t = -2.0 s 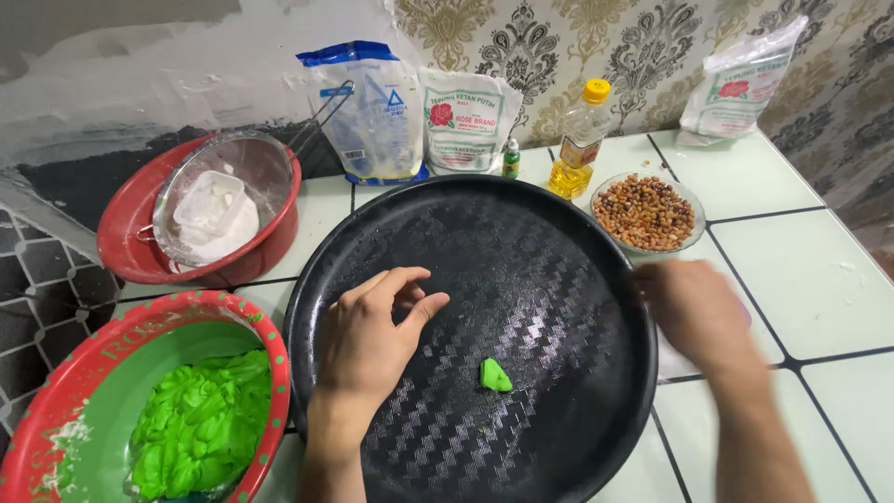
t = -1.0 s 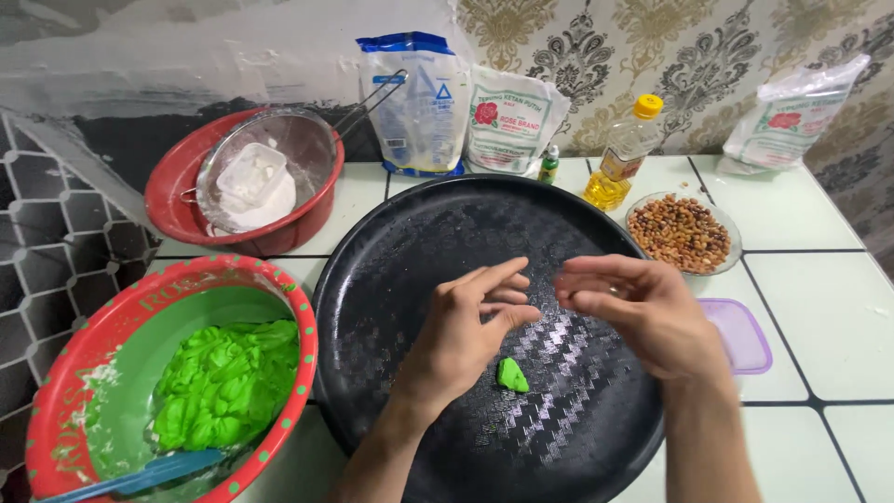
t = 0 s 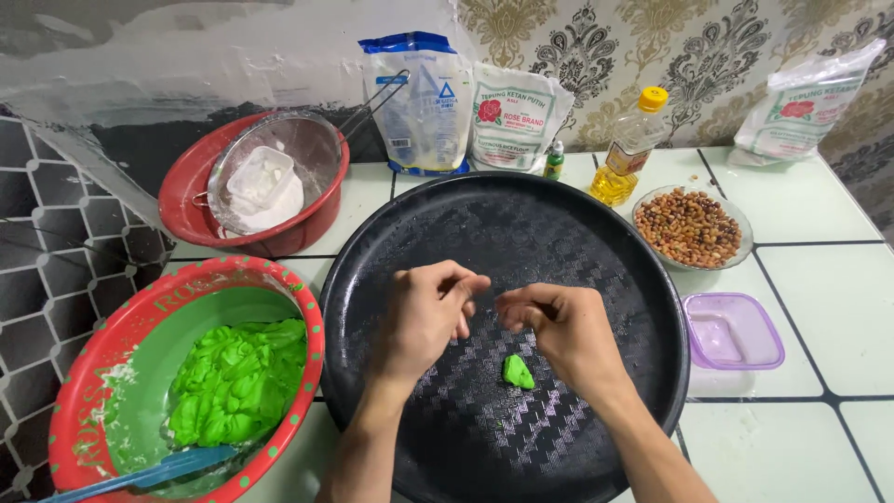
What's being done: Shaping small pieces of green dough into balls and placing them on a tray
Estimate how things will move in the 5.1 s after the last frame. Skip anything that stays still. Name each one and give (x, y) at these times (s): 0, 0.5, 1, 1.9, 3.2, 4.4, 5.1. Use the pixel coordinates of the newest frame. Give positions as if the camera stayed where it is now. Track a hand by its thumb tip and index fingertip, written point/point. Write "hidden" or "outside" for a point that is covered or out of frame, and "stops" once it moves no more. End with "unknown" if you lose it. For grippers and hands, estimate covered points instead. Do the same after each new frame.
small piece of green dough: (518, 373) (513, 371) (489, 277) (516, 274) (523, 282) (513, 276) (481, 249)
left hand: (482, 278)/(486, 288) (480, 284)/(493, 277) (497, 270)/(505, 271) (506, 274)/(509, 264) (513, 296)/(529, 263) (524, 293)/(530, 245) (474, 258)/(477, 229)
right hand: (513, 311)/(495, 305) (535, 376)/(525, 356) (521, 287)/(515, 253) (500, 290)/(502, 244) (505, 292)/(524, 224) (521, 284)/(534, 217) (494, 284)/(550, 204)

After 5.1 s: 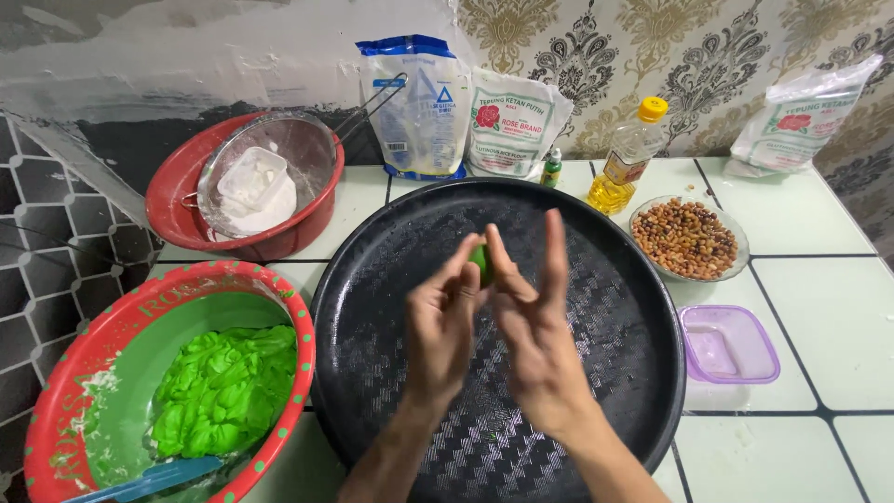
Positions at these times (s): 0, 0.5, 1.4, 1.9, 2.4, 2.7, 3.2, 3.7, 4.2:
small piece of green dough: (481, 263) (506, 275) (488, 265) (507, 283) (510, 281) (485, 265) (503, 283) (517, 301) (499, 258)
left hand: (472, 270)/(475, 239) (480, 291)/(516, 250) (496, 279)/(495, 236) (496, 306)/(520, 263) (484, 281)/(491, 273) (479, 278)/(489, 236) (465, 293)/(519, 262) (494, 303)/(511, 290) (493, 303)/(493, 244)
right hand: (494, 300)/(552, 217) (503, 287)/(518, 228) (503, 302)/(530, 214) (507, 284)/(515, 233) (529, 274)/(547, 239) (491, 300)/(505, 228) (487, 298)/(508, 232) (511, 319)/(507, 233) (504, 295)/(527, 220)

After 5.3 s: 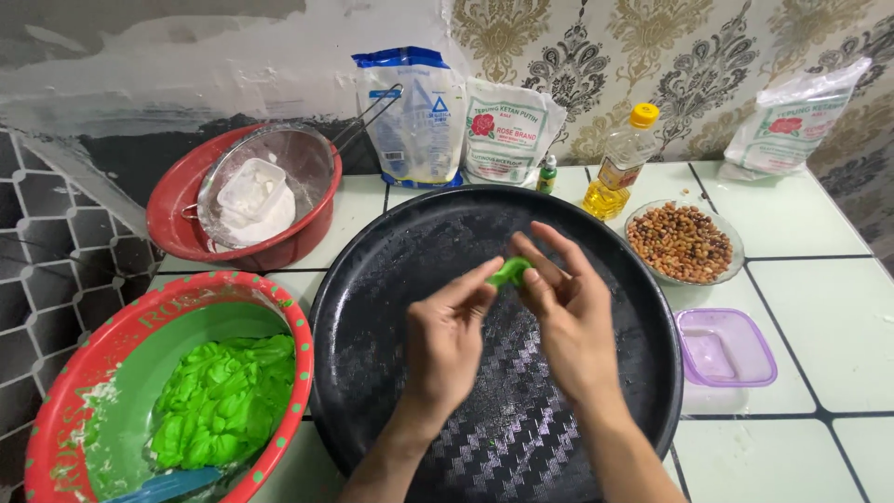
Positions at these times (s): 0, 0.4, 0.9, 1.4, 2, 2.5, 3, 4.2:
small piece of green dough: (508, 272) (466, 284) (492, 291) (525, 261) (485, 290) (513, 288) (499, 287) (483, 279)
left hand: (495, 292)/(496, 261) (468, 282)/(468, 268) (492, 296)/(496, 277) (510, 304)/(513, 254) (483, 284)/(489, 276) (520, 300)/(490, 232) (485, 298)/(478, 274) (501, 301)/(487, 254)
right hand: (524, 273)/(533, 229) (509, 287)/(519, 246) (497, 311)/(506, 246) (530, 272)/(547, 215) (505, 309)/(510, 246) (514, 304)/(528, 235) (527, 277)/(528, 247) (490, 294)/(490, 237)

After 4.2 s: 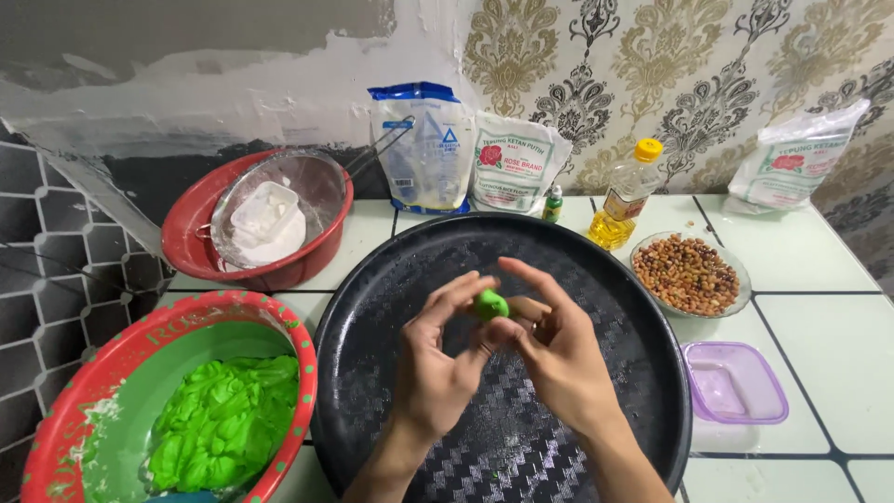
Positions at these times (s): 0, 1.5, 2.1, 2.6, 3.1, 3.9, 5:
small piece of green dough: (490, 305) (518, 307) (500, 275) (505, 296) (496, 319) (497, 302) (468, 285)
left hand: (508, 327)/(494, 280) (521, 328)/(486, 244) (499, 297)/(494, 253) (486, 307)/(514, 275) (477, 301)/(485, 295) (492, 302)/(504, 287) (479, 295)/(467, 257)
right hand: (497, 320)/(497, 264) (521, 316)/(536, 250) (507, 316)/(528, 244) (500, 314)/(516, 250) (503, 329)/(507, 269) (498, 317)/(501, 262) (555, 302)/(553, 231)

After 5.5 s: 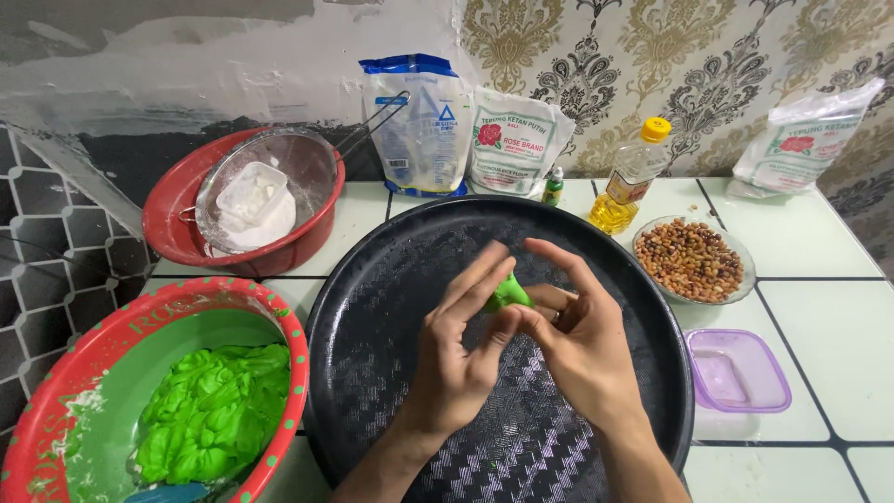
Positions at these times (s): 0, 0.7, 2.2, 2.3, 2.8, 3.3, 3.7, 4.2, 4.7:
small piece of green dough: (508, 293) (522, 279) (512, 273) (507, 271) (503, 304) (562, 277) (549, 273) (603, 262) (510, 321)
left hand: (516, 316)/(516, 261) (505, 318)/(513, 261) (432, 305)/(503, 246) (464, 304)/(499, 242) (502, 320)/(497, 282) (505, 386)/(528, 268) (419, 322)/(500, 236) (488, 296)/(477, 280) (510, 323)/(525, 303)
right hand: (512, 310)/(526, 245) (542, 275)/(547, 233) (532, 292)/(543, 240) (520, 312)/(533, 240) (543, 312)/(523, 263) (554, 286)/(561, 251) (547, 297)/(551, 227) (600, 267)/(584, 236) (508, 321)/(505, 246)

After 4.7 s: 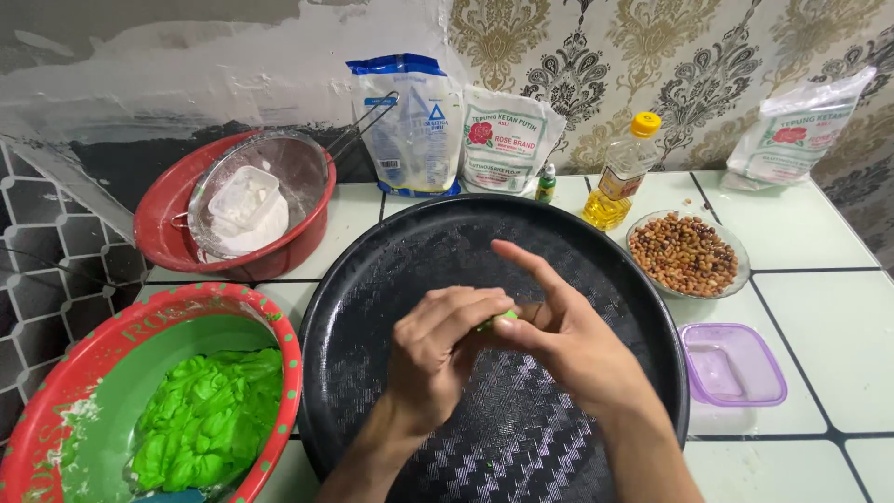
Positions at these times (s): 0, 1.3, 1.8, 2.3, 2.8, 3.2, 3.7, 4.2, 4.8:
small piece of green dough: (497, 321) (456, 310) (442, 300) (473, 311) (528, 278) (445, 290) (433, 280) (429, 292) (413, 276)
left hand: (496, 323)/(510, 303) (451, 280)/(469, 319) (410, 273)/(458, 314) (394, 276)/(527, 282) (367, 264)/(487, 241) (419, 273)/(447, 255) (428, 312)/(450, 252) (387, 294)/(437, 254) (397, 282)/(427, 250)
right hand: (494, 321)/(492, 246) (512, 307)/(517, 284) (524, 298)/(493, 283) (508, 309)/(477, 294) (520, 310)/(525, 249) (454, 399)/(463, 276) (496, 402)/(449, 286) (555, 308)/(480, 255) (574, 273)/(543, 228)

